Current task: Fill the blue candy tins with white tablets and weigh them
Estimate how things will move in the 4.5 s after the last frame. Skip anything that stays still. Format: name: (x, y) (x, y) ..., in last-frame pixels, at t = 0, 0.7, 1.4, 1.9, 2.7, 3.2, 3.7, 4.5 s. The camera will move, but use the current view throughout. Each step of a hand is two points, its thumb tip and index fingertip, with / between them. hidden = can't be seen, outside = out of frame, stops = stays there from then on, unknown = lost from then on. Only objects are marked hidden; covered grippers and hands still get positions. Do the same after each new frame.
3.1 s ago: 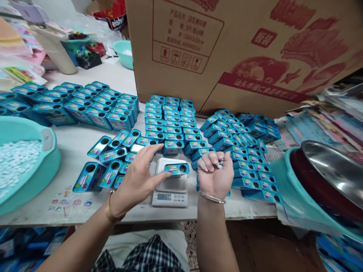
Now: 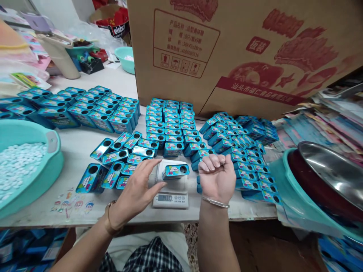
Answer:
left hand: (164, 181)/(163, 160) (180, 178)/(182, 161) (158, 174)/(156, 156) (173, 180)/(173, 160) (182, 176)/(184, 162) (166, 174)/(164, 155) (168, 175)/(171, 164) (171, 161)/(175, 154)
right hand: (229, 154)/(224, 164) (216, 152)/(208, 163) (235, 157)/(230, 164) (218, 155)/(214, 160) (215, 154)/(209, 159) (220, 156)/(221, 155) (205, 155)/(207, 149) (204, 159)/(207, 154)

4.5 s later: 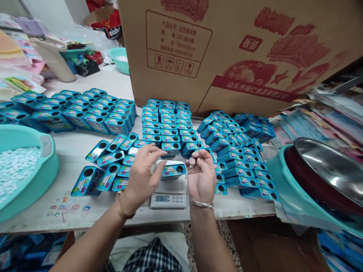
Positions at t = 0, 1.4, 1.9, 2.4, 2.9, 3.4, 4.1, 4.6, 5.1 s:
blue candy tin: (174, 171) (174, 171) (174, 171) (174, 172) (75, 123) hidden hidden hidden hidden
left hand: (166, 161)/(170, 154) (136, 186)/(137, 174) (146, 181)/(146, 165) (168, 177)/(175, 166) (81, 127)/(71, 116) (85, 146)/(84, 143) outside (79, 222)/(53, 202) (68, 147)/(92, 142)
right hand: (200, 158)/(203, 153) (198, 162)/(197, 149) (218, 180)/(217, 174) (194, 176)/(191, 166) (172, 162)/(173, 158) (172, 161)/(174, 162) (140, 162)/(137, 154) (11, 182)/(16, 162) (121, 200)/(120, 173)

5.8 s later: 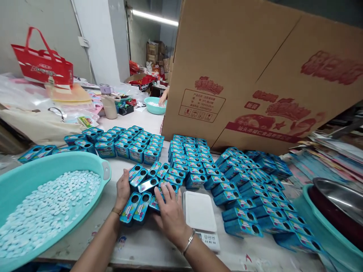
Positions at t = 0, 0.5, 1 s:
left hand: (128, 168)/(137, 169) (123, 160)/(136, 162) (129, 159)/(142, 162)
right hand: (154, 213)/(154, 189) (146, 213)/(143, 188) (150, 160)/(150, 141)

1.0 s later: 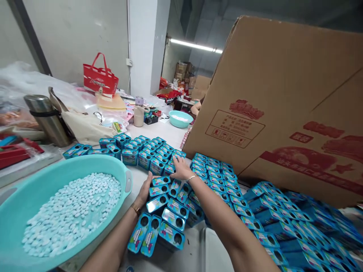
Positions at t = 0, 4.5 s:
blue candy tin: (151, 236) (229, 268)
right hand: (170, 176)/(173, 156) outside/(234, 253)

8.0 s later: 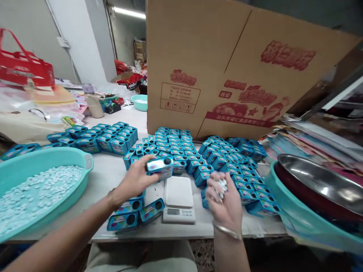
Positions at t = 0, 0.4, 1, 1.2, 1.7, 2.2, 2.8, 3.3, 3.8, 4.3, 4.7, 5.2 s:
blue candy tin: (160, 167) (184, 178) (186, 172) (186, 172) (186, 170) (119, 166) stops
blue candy tin: (152, 211) (152, 211) (152, 211) (152, 211) (152, 211) (152, 211) (158, 204) (160, 207) (186, 180) (183, 179) stops
handful of white tablets: (222, 187) (235, 205) (224, 190) (226, 190) (224, 192) (216, 190) (218, 194) (224, 197) (225, 195) (220, 188) (219, 184) (216, 177)
left hand: (160, 173)/(158, 163) (183, 184)/(183, 172) (178, 169)/(177, 155) (185, 172)/(185, 157) (182, 173)/(184, 166) (119, 166)/(116, 163) (160, 206)/(158, 202) (159, 213)/(163, 200) (183, 184)/(187, 174) (151, 179)/(146, 158) (157, 184)/(158, 164) (180, 186)/(184, 169)
right hand: (224, 172)/(224, 178) (235, 192)/(237, 196) (222, 180)/(226, 184) (226, 179)/(227, 184) (222, 180)/(224, 184) (214, 180)/(217, 183) (216, 182)/(219, 187) (223, 185)/(225, 190) (223, 183)/(225, 189) (220, 178)/(221, 182) (219, 174)/(221, 178) (218, 167)/(218, 171)

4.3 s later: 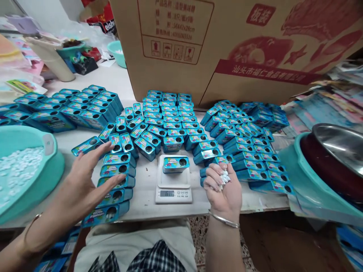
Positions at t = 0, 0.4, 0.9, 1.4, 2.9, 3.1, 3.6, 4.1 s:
blue candy tin: (176, 164) (176, 164) (176, 164) (171, 158) (177, 150) (177, 154) (176, 160) (176, 160)
handful of white tablets: (225, 178) (224, 174) (221, 164) (202, 173) (198, 165) (207, 166) (218, 169) (215, 168)
left hand: (124, 174)/(114, 143) (135, 179)/(134, 151) (171, 174)/(176, 151) (168, 165)/(172, 156) (177, 157)/(177, 144) (176, 160)/(175, 150) (162, 157)/(161, 130) (157, 160)/(157, 137)
right hand: (226, 164)/(227, 169) (226, 160)/(228, 166) (225, 150)/(224, 156) (208, 163)/(210, 163) (205, 155)/(205, 153) (214, 156)/(215, 155) (223, 159)/(227, 159) (221, 159)/(224, 158)

